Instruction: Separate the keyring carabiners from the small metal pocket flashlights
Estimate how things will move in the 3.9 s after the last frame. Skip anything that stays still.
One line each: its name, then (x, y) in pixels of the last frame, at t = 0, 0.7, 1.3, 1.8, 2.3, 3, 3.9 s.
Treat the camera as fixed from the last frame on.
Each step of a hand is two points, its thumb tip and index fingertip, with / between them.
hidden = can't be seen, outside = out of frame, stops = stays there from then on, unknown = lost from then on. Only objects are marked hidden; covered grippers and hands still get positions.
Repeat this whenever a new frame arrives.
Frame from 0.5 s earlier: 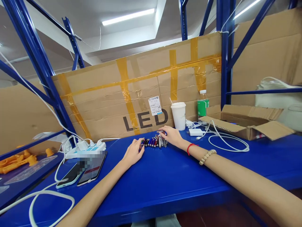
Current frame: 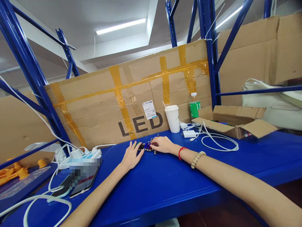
bunch of colored pocket flashlights: (146, 146) (137, 150) (111, 160) stops
left hand: (144, 150)/(142, 143) (141, 146)/(140, 143) (157, 154)/(159, 145) (145, 150)/(145, 144) (149, 150)/(151, 150) (145, 145)/(147, 144) (149, 147)/(148, 150)
right hand: (152, 145)/(152, 146) (148, 148)/(147, 147) (154, 137)/(155, 141) (149, 144)/(151, 150) (149, 150)/(155, 153) (150, 149)/(149, 146) (150, 146)/(151, 147)

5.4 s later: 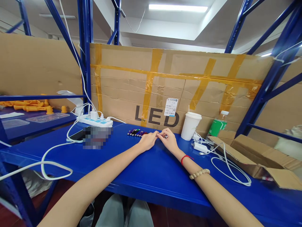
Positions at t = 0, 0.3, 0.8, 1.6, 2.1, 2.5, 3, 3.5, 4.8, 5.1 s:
right hand: (158, 133)/(159, 137) (163, 132)/(163, 130) (159, 139)/(158, 139) (158, 139)/(159, 140) (158, 134)/(157, 135) (159, 138)/(158, 133) (156, 141)/(155, 136) (156, 139)/(155, 139) (161, 135)/(160, 136) (159, 139)/(159, 140)

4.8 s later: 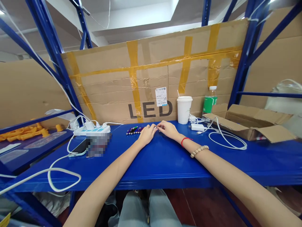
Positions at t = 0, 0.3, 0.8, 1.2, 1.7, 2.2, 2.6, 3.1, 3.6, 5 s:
right hand: (158, 127)/(157, 128) (157, 131)/(157, 132) (158, 131)/(159, 132) (156, 131)/(159, 133) (156, 132)/(158, 133) (156, 133)/(157, 134) (156, 132)/(157, 134) (156, 132)/(157, 133) (157, 132)/(156, 133) (156, 129)/(155, 127)

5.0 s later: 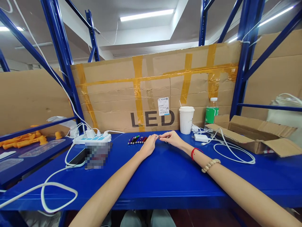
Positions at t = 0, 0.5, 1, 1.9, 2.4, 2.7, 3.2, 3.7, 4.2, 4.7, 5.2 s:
silver pocket flashlight with keyring: (158, 136) (156, 134) (158, 137) (151, 137) (148, 142) (148, 142) (150, 147) (151, 148) (149, 144) stops
left hand: (158, 137)/(160, 139) (156, 136)/(157, 137) (158, 138)/(160, 137) (151, 138)/(153, 141) (147, 142)/(147, 148) (147, 142)/(148, 148) (149, 148)/(151, 152) (151, 149)/(153, 153) (149, 144)/(151, 146) (148, 144)/(151, 142) (148, 144)/(150, 145)
right hand: (160, 139)/(158, 137) (157, 135)/(156, 134) (158, 134)/(158, 134) (152, 137)/(150, 136) (148, 142)/(147, 141) (149, 141)/(148, 141) (151, 147)/(152, 148) (150, 146)/(155, 149) (150, 142)/(151, 145) (149, 141)/(152, 145) (149, 142)/(149, 143)

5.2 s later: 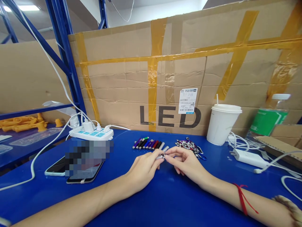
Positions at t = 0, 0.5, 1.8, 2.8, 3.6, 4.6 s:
silver pocket flashlight with keyring: (161, 156) (162, 156) (163, 157) (166, 165) (165, 161) (165, 161)
left hand: (162, 158)/(165, 159) (163, 158)/(166, 157) (161, 157)/(166, 155) (166, 166)/(171, 169) (165, 163)/(169, 162) (164, 163)/(171, 158)
right hand: (165, 157)/(164, 155) (166, 156)/(163, 153) (167, 160)/(162, 154) (168, 170)/(174, 169) (166, 162)/(173, 162) (167, 163)/(169, 165)

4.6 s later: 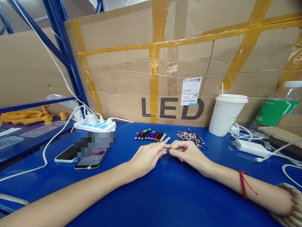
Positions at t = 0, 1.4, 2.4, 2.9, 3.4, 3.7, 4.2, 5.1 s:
left hand: (165, 151)/(172, 147) (163, 147)/(168, 144) (166, 155)/(164, 156) (166, 153)/(168, 153) (166, 150)/(170, 147) (164, 148)/(169, 146) (166, 150)/(171, 147) (167, 157)/(172, 158)
right hand: (167, 151)/(170, 154) (168, 148)/(167, 145) (169, 155)/(174, 159) (167, 153)/(174, 157) (167, 150)/(171, 151) (169, 149)/(167, 146) (169, 150)/(169, 152) (169, 156)/(172, 160)

